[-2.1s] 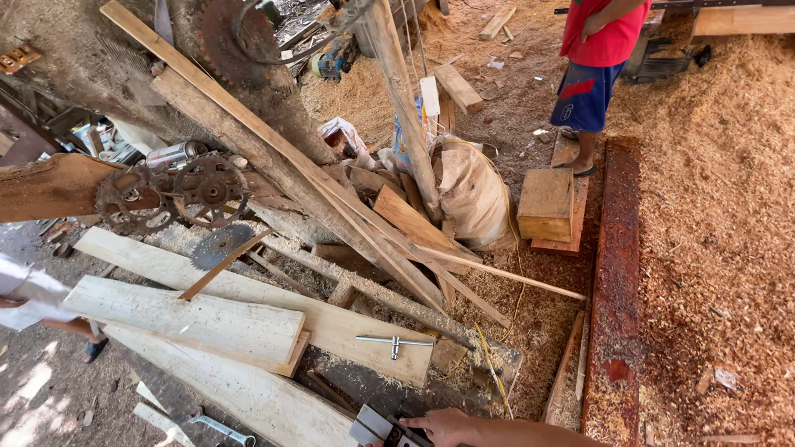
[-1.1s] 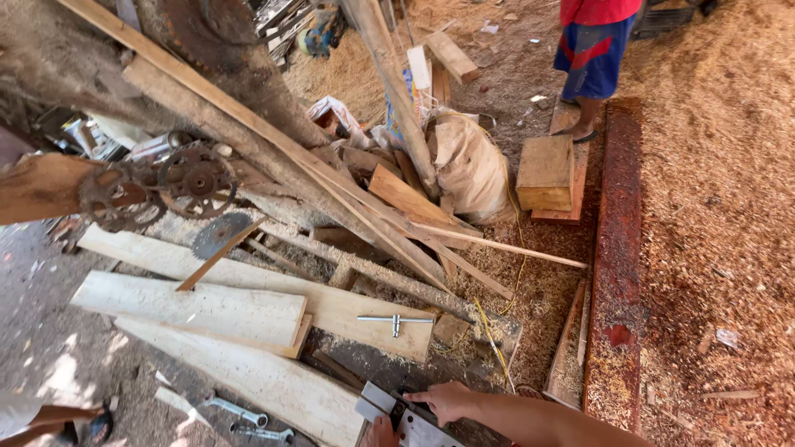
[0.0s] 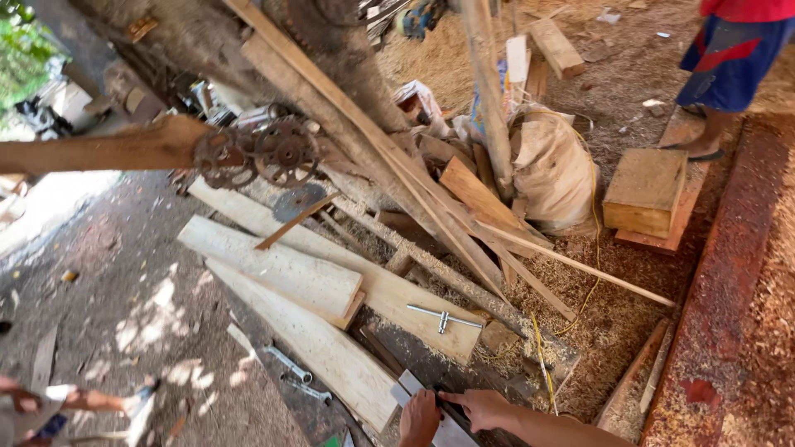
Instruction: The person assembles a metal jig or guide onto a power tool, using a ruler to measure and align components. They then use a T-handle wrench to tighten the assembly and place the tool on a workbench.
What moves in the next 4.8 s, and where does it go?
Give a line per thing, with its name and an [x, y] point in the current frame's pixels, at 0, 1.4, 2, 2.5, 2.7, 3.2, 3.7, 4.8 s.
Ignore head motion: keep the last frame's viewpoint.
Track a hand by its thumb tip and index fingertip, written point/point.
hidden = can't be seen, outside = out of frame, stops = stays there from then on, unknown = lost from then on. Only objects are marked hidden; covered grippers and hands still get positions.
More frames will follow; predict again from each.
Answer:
teal electric planer with silver sole: [435, 413] [437, 413] [433, 410] [447, 427] [448, 425] [446, 431] [489, 426] [470, 419]
left hand: [439, 407]/[432, 401] [435, 411]/[425, 410] [434, 409]/[430, 403] [434, 432]/[413, 439] [440, 425]/[426, 434] [437, 442]/[424, 442] [479, 424]/[476, 415] outside
right hand: [472, 430]/[438, 391] [473, 430]/[441, 391] [469, 429]/[441, 391] [440, 405]/[436, 375] [438, 392]/[445, 382] [451, 402]/[452, 387] [497, 413]/[510, 391] [483, 409]/[480, 405]

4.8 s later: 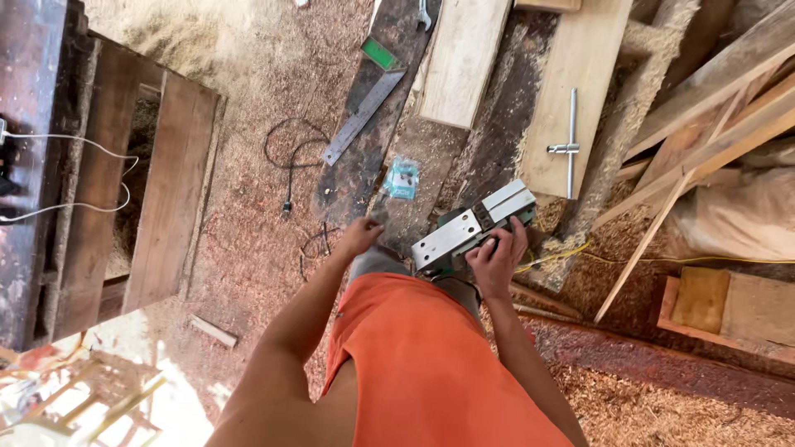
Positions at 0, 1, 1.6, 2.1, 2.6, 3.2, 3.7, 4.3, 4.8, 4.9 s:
teal electric planer with silver sole: [475, 228] [467, 236] [474, 230] [475, 230] [469, 232] [465, 234] [461, 237] [456, 239] stops
steel try square with green handle: [366, 109] [345, 103] [434, 215] [445, 216] [452, 216] [454, 219] [453, 223] [449, 228] [453, 232] [457, 233]
left hand: [385, 227]/[381, 225] [374, 101]/[371, 95] [449, 213]/[448, 211] [457, 216]/[453, 212] stops

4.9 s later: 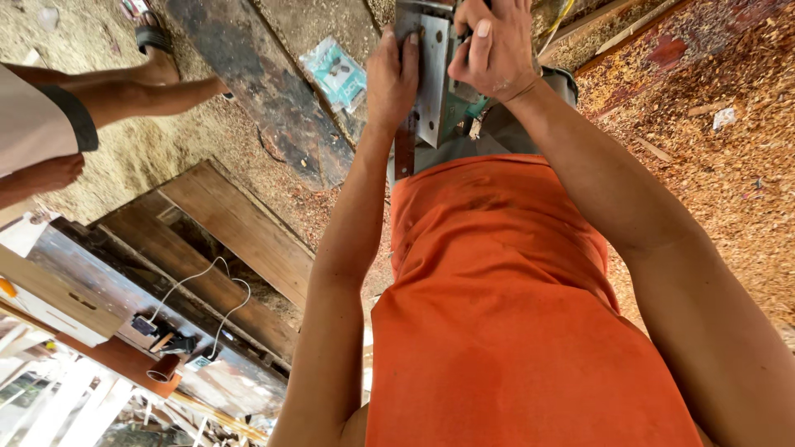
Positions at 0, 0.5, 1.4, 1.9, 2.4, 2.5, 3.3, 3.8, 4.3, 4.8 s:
teal electric planer with silver sole: [441, 70] [453, 78] [458, 85] [457, 85] [455, 83] [454, 83] [433, 68] [435, 78] stops
steel try square with green handle: [406, 72] [419, 73] [422, 81] [423, 85] [422, 83] [422, 81] [391, 57] [412, 49] [410, 49] [404, 52]
left hand: [412, 35]/[405, 34] [425, 54]/[421, 62] [428, 53]/[422, 50] [428, 54]/[419, 44] [428, 52]/[422, 47] [428, 51]/[423, 51] [389, 76]/[379, 72] [411, 63]/[402, 53] [409, 64]/[400, 51] [401, 63]/[396, 56]
right hand: [473, 23]/[474, 29] [474, 28]/[470, 30] [470, 28]/[466, 25] [481, 31]/[470, 30] [476, 28]/[468, 19] [472, 24]/[467, 17] [472, 12]/outside [478, 8]/outside [482, 6]/outside [484, 5]/outside

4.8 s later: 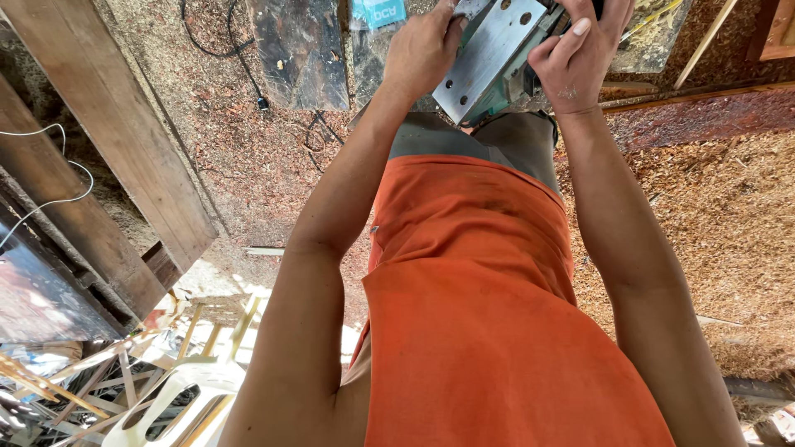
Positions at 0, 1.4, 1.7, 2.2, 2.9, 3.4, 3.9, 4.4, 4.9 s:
teal electric planer with silver sole: [493, 56] [489, 62] [487, 63] [483, 62] [493, 59] [535, 49] [515, 47] [502, 59] [489, 61]
steel try square with green handle: [467, 11] [448, 51] [448, 52] [449, 52] [452, 45] [457, 4] [450, 13] outside [462, 4]
left hand: [460, 20]/[455, 10] [486, 7]/[474, 6] [486, 6]/[476, 10] [487, 6]/[485, 2] [482, 7]/outside [466, 1]/[456, 13] [458, 4]/[451, 9] [448, 21]/[444, 14] [450, 23]/[448, 12]
right hand: [575, 16]/outside [545, 48]/[564, 20] [546, 51]/[565, 41] [542, 54]/[565, 36] [542, 48]/[558, 23] [558, 20]/[551, 19] [550, 20]/[544, 18] [548, 44]/[577, 31] [544, 47]/[551, 30]

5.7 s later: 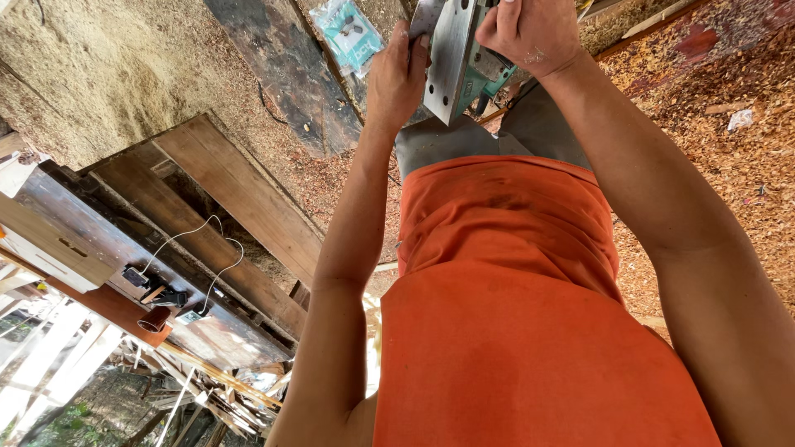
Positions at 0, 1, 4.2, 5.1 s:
teal electric planer with silver sole: hidden [473, 60] hidden [469, 39]
steel try square with green handle: [425, 20] [438, 70] [421, 65] [424, 34]
left hand: [423, 41]/[417, 37] [452, 21]/[451, 9] [433, 10]/[429, 10] [433, 5]/[429, 9]

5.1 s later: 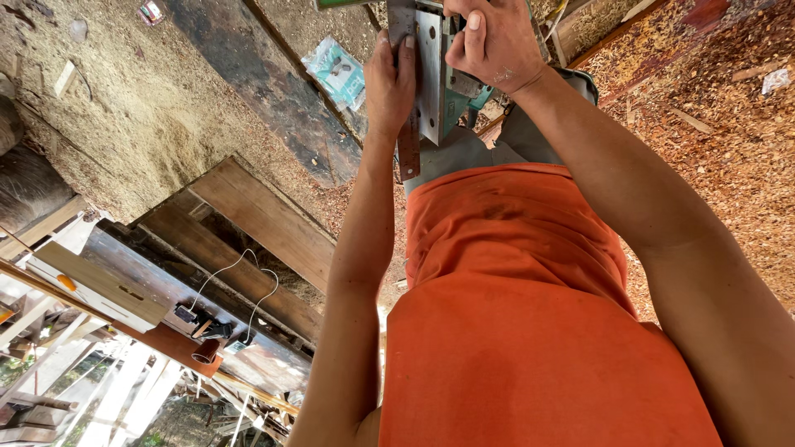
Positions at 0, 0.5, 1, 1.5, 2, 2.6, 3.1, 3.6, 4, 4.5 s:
teal electric planer with silver sole: [443, 68] [457, 54] [455, 60] [455, 63] [464, 67] [483, 60] [415, 34] [459, 10] [470, 6] [466, 16]
steel try square with green handle: [404, 68] [395, 61] [394, 43] [398, 43] [404, 53] [444, 41] outside outside outside outside
left hand: [407, 42]/[405, 45] [406, 41]/[403, 51] [404, 31]/[402, 40] [407, 36]/[402, 48] [409, 34]/[404, 50] [451, 36]/[452, 16] [406, 37]/[409, 17] [426, 21]/outside [438, 18]/outside [433, 19]/outside
right hand: [469, 18]/[458, 22] [445, 29]/[471, 8] [458, 15]/[467, 13] [463, 22]/[457, 9] [463, 20]/[481, 48] [488, 113]/[477, 89] [600, 78]/[593, 55] [517, 17]/outside [483, 17]/outside [493, 14]/outside

